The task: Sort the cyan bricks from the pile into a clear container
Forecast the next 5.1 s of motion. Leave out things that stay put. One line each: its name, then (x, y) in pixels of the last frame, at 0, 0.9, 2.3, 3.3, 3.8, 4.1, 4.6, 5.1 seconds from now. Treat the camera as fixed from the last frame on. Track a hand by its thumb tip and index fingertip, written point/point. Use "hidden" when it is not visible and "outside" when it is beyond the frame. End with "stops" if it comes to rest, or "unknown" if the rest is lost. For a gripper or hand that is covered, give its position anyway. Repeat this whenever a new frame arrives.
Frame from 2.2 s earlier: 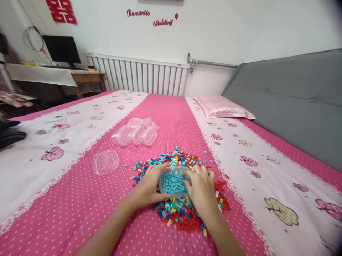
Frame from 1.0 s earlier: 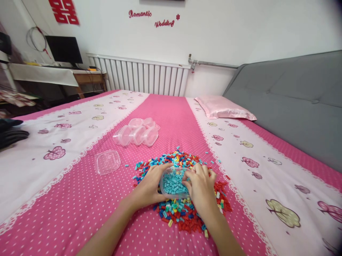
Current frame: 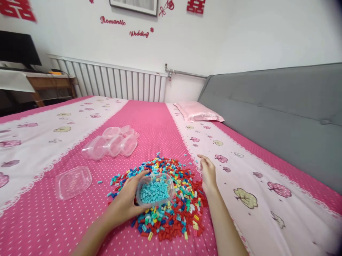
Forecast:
right hand: (202, 158)/(197, 156) (230, 150)/(226, 151) (161, 179)/(161, 181) (167, 180)/(162, 183) (171, 175)/(164, 177) (227, 158)/(225, 156) (205, 158)/(201, 155) (198, 162)/(195, 160)

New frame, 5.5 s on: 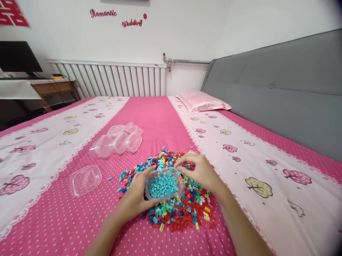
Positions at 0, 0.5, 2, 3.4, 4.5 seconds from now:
right hand: (178, 165)/(175, 166) (172, 175)/(170, 178) (183, 163)/(177, 166) (183, 156)/(177, 158) (203, 152)/(200, 153)

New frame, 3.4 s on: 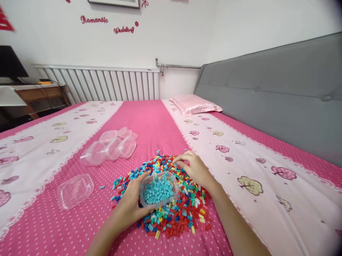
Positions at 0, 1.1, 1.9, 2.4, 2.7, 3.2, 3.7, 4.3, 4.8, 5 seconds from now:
clear plastic container of cyan bricks: (159, 190) (158, 192) (157, 192) (156, 191) (150, 193) (149, 196) stops
small cyan brick: (185, 150) (185, 150) (184, 149) (158, 173) hidden hidden hidden hidden hidden hidden
left hand: (155, 202)/(149, 173) (154, 205)/(150, 175) (153, 204)/(149, 175) (154, 214)/(145, 173) (148, 192)/(148, 181) (145, 185)/(147, 185) (146, 185)/(148, 179) stops
right hand: (177, 160)/(172, 162) (197, 155)/(195, 156) (184, 151)/(182, 150) (161, 176)/(160, 176) (155, 185)/(153, 186) (148, 187)/(145, 187) (154, 184)/(152, 188) (154, 184)/(152, 188) (155, 190)/(149, 192) (154, 188)/(143, 185)

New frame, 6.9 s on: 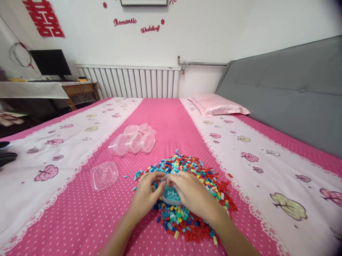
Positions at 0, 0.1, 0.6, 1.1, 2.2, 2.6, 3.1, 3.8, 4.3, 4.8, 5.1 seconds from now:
left hand: (164, 182)/(168, 178) (164, 182)/(168, 179) (129, 172)/(132, 170) (135, 181)/(136, 181) (151, 173)/(152, 174) (154, 176)/(156, 176) (161, 180)/(165, 178) (148, 173)/(151, 172) (144, 174)/(145, 172) (144, 173)/(145, 172) (146, 170)/(147, 169)
right hand: (176, 184)/(169, 188) (175, 185)/(169, 189) (203, 159)/(198, 160) (199, 161)/(192, 161) (181, 176)/(181, 177) (176, 180)/(176, 182) (177, 180)/(177, 182) (186, 172)/(181, 173) (184, 174)/(182, 176) (183, 173)/(179, 174) (183, 173)/(178, 174)

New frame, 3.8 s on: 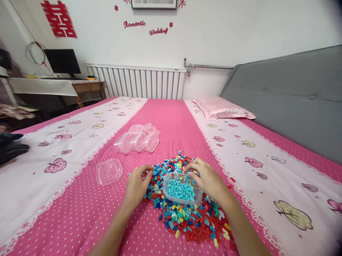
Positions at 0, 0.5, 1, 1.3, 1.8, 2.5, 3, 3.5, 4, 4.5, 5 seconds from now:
left hand: (151, 171)/(154, 171) (147, 172)/(149, 170) (147, 171)/(148, 170) (149, 168)/(150, 168) (177, 174)/(181, 177) (178, 176)/(179, 181) (179, 178)/(179, 182) (178, 179)/(179, 183) (168, 169)/(167, 168) (149, 167)/(150, 166) (154, 166)/(155, 166)

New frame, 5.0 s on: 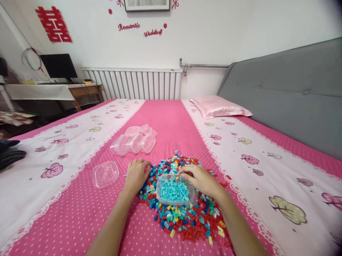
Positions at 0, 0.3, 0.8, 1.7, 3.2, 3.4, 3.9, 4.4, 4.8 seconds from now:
left hand: (150, 167)/(152, 167) (150, 168)/(151, 168) (153, 164)/(153, 166) (173, 175)/(173, 177) (171, 174)/(170, 175) (172, 175)/(170, 175) (169, 172)/(169, 178) stops
right hand: (181, 174)/(177, 177) (181, 174)/(177, 177) (181, 174)/(177, 176) (174, 176)/(169, 176) (175, 175)/(172, 174) (176, 174)/(173, 174) (181, 180)/(178, 182) (183, 181)/(179, 177) (181, 179)/(179, 181)

